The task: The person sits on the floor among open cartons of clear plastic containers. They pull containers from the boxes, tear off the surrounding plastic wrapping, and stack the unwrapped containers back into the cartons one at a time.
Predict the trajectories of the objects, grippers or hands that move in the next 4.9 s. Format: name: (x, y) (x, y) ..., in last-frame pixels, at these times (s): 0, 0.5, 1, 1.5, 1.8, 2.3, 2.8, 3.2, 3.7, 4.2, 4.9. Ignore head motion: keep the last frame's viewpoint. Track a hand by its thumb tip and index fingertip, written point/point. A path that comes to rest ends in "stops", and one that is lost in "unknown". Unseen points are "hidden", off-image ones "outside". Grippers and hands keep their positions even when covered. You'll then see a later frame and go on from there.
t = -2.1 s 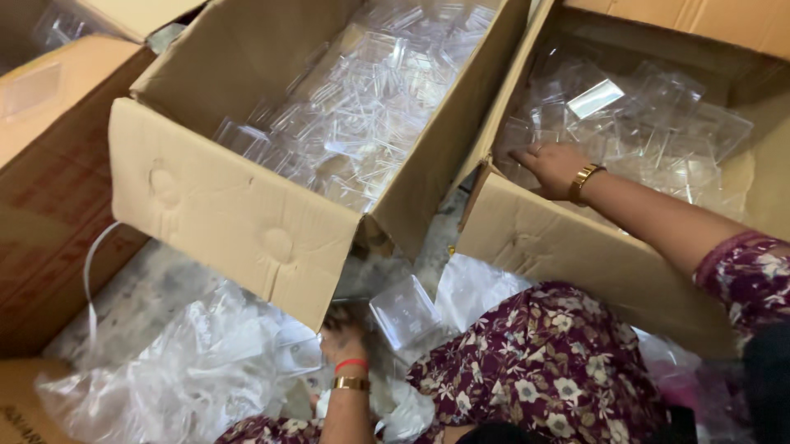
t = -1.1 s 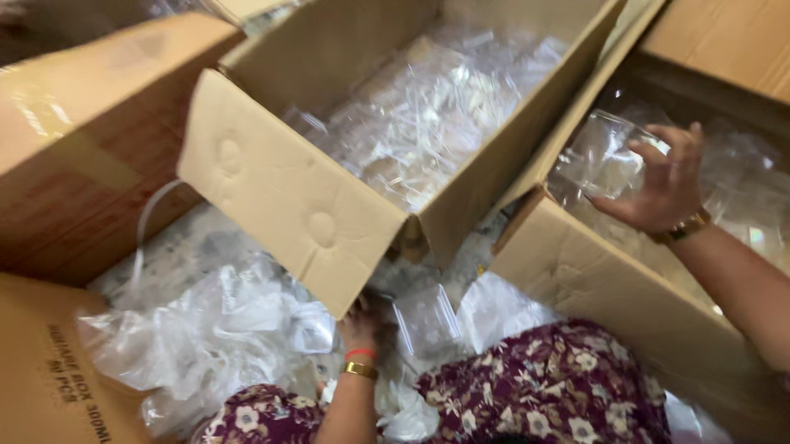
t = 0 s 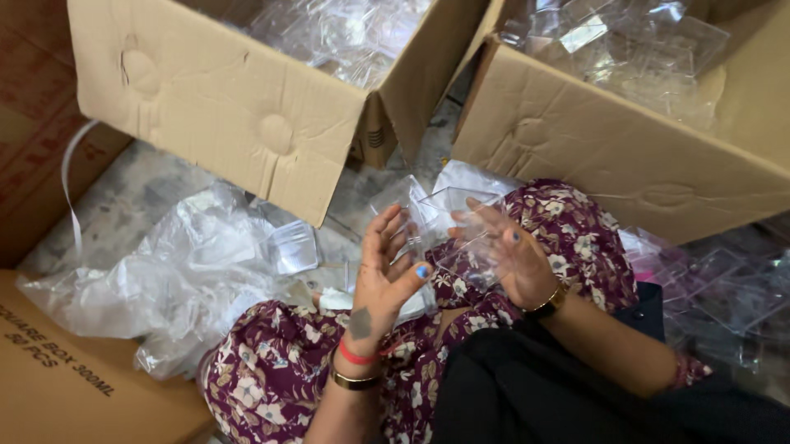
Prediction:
clear square plastic container: (475, 237) (449, 231) (446, 236) (419, 230) (416, 234) (445, 286) (443, 279) (445, 265) (402, 229) (411, 199) (403, 198)
clear square plastic lid: (401, 222) (422, 242) (425, 246) (408, 227) (406, 228) (425, 277) (424, 272) (427, 254) (390, 225) (408, 193) (403, 194)
left hand: (426, 266)/(395, 206) (448, 267)/(404, 207) (442, 272)/(413, 213) (390, 229)/(388, 197) (439, 258)/(361, 193) (449, 289)/(433, 225) (447, 280)/(431, 219) (435, 259)/(421, 207) (365, 217)/(389, 197) (403, 200)/(376, 202) (314, 249)/(307, 256)
right hand: (517, 229)/(468, 205) (491, 252)/(461, 212) (481, 253)/(458, 223) (425, 277)/(453, 207) (432, 270)/(457, 198) (480, 278)/(443, 197) (476, 265)/(437, 191) (459, 240)/(434, 178) (429, 280)/(451, 195) (422, 169)/(417, 170) (652, 40)/(653, 15)

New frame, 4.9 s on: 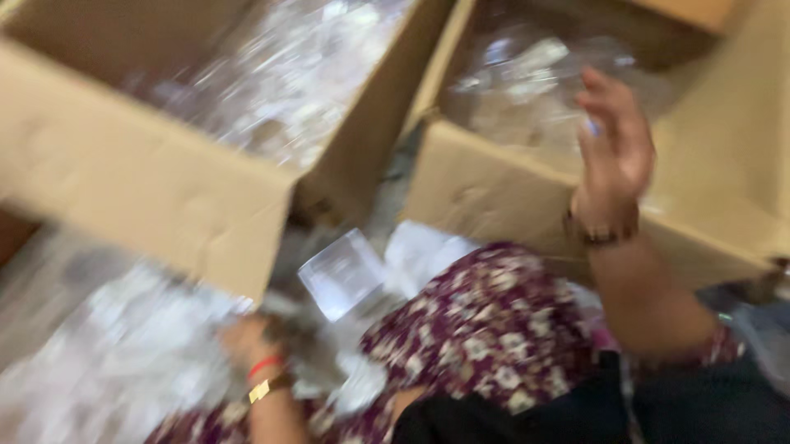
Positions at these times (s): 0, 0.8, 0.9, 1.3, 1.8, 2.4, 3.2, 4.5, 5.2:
clear square plastic container: hidden (496, 125) (507, 117) (562, 122) (535, 303) (516, 288) (449, 354) (441, 377) (406, 332)
clear square plastic lid: hidden hidden hidden hidden (374, 361) (440, 335) (395, 342) (408, 363) (390, 333)
left hand: (266, 314)/(259, 320) (252, 302)/(244, 297) (252, 300)/(244, 293) (243, 321)/(239, 305) (348, 357)/(358, 317) (460, 361)/(441, 316) (423, 393)/(368, 311) (425, 419)/(391, 334) (324, 326)/(365, 291)
right hand: (578, 125)/(577, 101) (494, 170)/(494, 136) (506, 152)/(508, 120) (546, 157)/(612, 158) (549, 307)/(574, 246) (522, 325)/(514, 249) (478, 389)/(450, 292) (468, 387)/(452, 310) (408, 377)/(421, 303)

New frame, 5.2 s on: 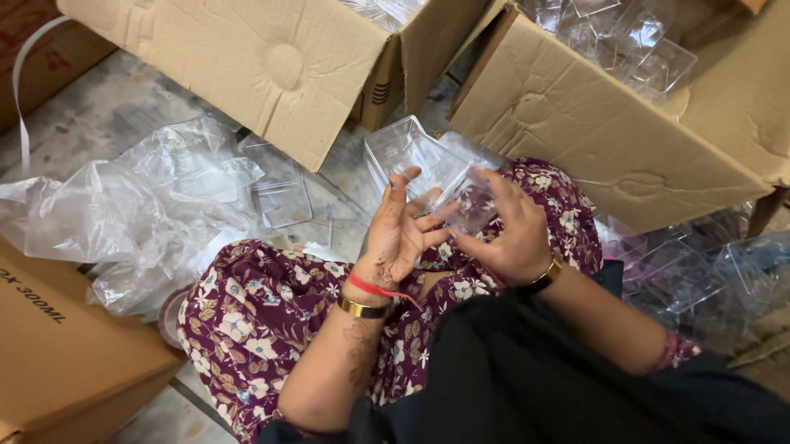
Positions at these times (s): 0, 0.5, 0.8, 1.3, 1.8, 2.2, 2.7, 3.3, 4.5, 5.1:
clear square plastic container: (459, 197) (445, 197) (444, 191) (487, 208) (478, 223) (474, 223) (467, 222) (461, 208) (433, 136) (410, 145)
clear square plastic lid: (444, 197) (438, 197) (438, 187) (463, 208) (449, 221) (445, 221) (440, 221) (441, 207) (432, 129) (410, 141)
left hand: (390, 180)/(418, 169) (392, 184)/(403, 164) (433, 186)/(372, 146) (481, 265)/(454, 176) (479, 259)/(458, 183) (482, 254)/(465, 178) (483, 254)/(467, 178) (469, 223)/(451, 164) (365, 172)/(344, 153) (319, 200)/(297, 194)
right hand: (455, 236)/(483, 167) (462, 240)/(474, 164) (468, 215)/(477, 153) (513, 255)/(493, 158) (534, 226)/(490, 171) (528, 222)/(486, 173) (521, 219)/(484, 173) (480, 195)/(462, 145) (464, 144)/(453, 136) (584, 83)/(587, 57)

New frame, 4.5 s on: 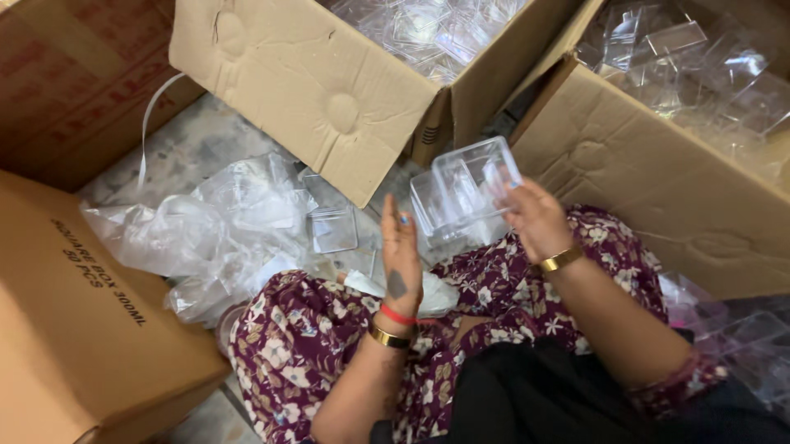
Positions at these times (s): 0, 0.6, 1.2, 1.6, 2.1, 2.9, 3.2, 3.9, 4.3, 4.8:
clear square plastic container: (478, 181) (454, 190) stops
clear square plastic container: hidden hidden hidden (591, 159) (595, 195) (602, 262) (592, 255) (613, 256) (537, 293) (525, 290)
clear square plastic lid: (476, 175) (454, 187) stops
clear square plastic lid: (333, 229) (333, 229) (352, 236) (366, 242) (387, 249) hidden hidden (475, 294) (496, 291) (503, 282)
left hand: (406, 216)/(389, 192) (365, 228)/(345, 221) (363, 247)/(344, 237) (345, 251)/(339, 248) (357, 271)/(369, 265) (515, 366)/(554, 336) (504, 365)/(551, 336) (459, 286)/(484, 212) (491, 300)/(454, 207) (501, 302)/(481, 218)
right hand: (511, 187)/(501, 177) (648, 137)/(654, 108) (621, 154)/(643, 126) (611, 169)/(599, 157) (621, 173)/(623, 171) (645, 245)/(632, 238) (601, 269)/(632, 217) (708, 275)/(600, 204) (563, 327)/(553, 237) (559, 326)/(541, 238)

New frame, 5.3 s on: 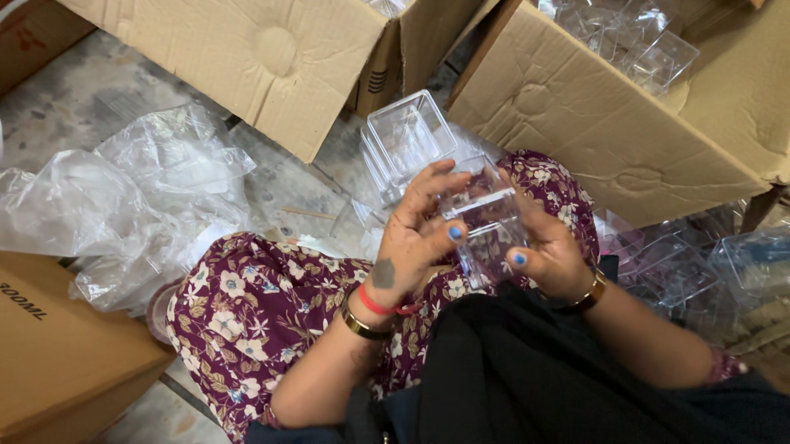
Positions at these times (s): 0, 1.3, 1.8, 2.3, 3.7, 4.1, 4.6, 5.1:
clear square plastic container: (486, 222) (507, 225) (522, 229) (529, 227) (469, 193) (448, 149) (420, 114) (421, 106)
clear square plastic lid: (473, 218) (483, 229) (481, 237) (488, 232) (451, 184) (444, 146) (418, 106) (421, 100)
left hand: (462, 228)/(462, 177) (499, 294)/(472, 192) (499, 302)/(480, 208) (502, 297)/(452, 166) (446, 213)/(409, 149) (426, 173)/(386, 123) (402, 142)/(369, 117) (289, 145)/(282, 129)
right hand: (514, 252)/(498, 175) (540, 290)/(519, 169) (586, 261)/(519, 161) (599, 247)/(526, 159) (469, 263)/(519, 155) (504, 174)/(481, 145) (471, 120)/(450, 112) (645, 87)/(653, 62)

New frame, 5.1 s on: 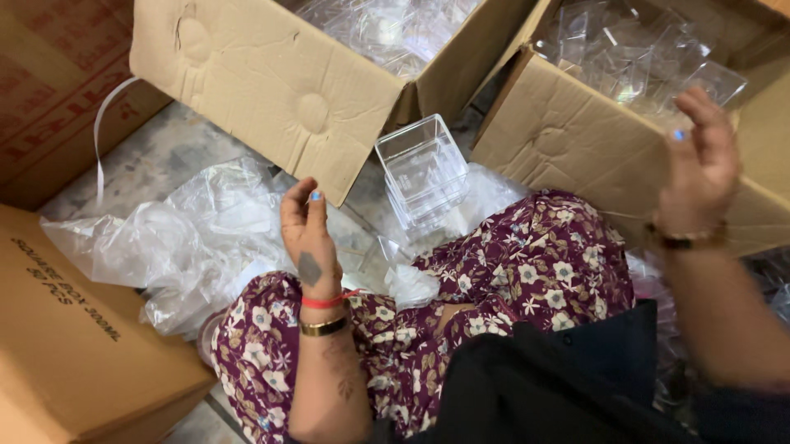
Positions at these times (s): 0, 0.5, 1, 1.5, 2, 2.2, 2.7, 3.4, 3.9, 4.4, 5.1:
small plastic bag with white contents: (411, 286) (427, 285) (475, 286) (458, 339) (441, 336) (451, 335) (488, 299) (473, 253) (507, 300) (530, 262) (482, 329)
left hand: (319, 194)/(314, 179) (415, 287)/(410, 279) (467, 278)/(461, 249) (406, 310)/(391, 297) (404, 296)/(402, 289) (397, 289)/(398, 284) (341, 244)/(350, 256) (411, 232)/(408, 198) (460, 257)/(477, 243) (165, 250)/(110, 261) (450, 292)/(444, 290)
right hand: (664, 132)/(673, 107) (435, 304)/(424, 271) (465, 280)/(460, 244) (457, 271)/(451, 236) (430, 270)/(425, 261) (434, 266)/(424, 261) (484, 237)/(478, 235) (511, 239)/(493, 222) (497, 236)/(493, 199) (523, 212)/(521, 184) (467, 276)/(462, 267)

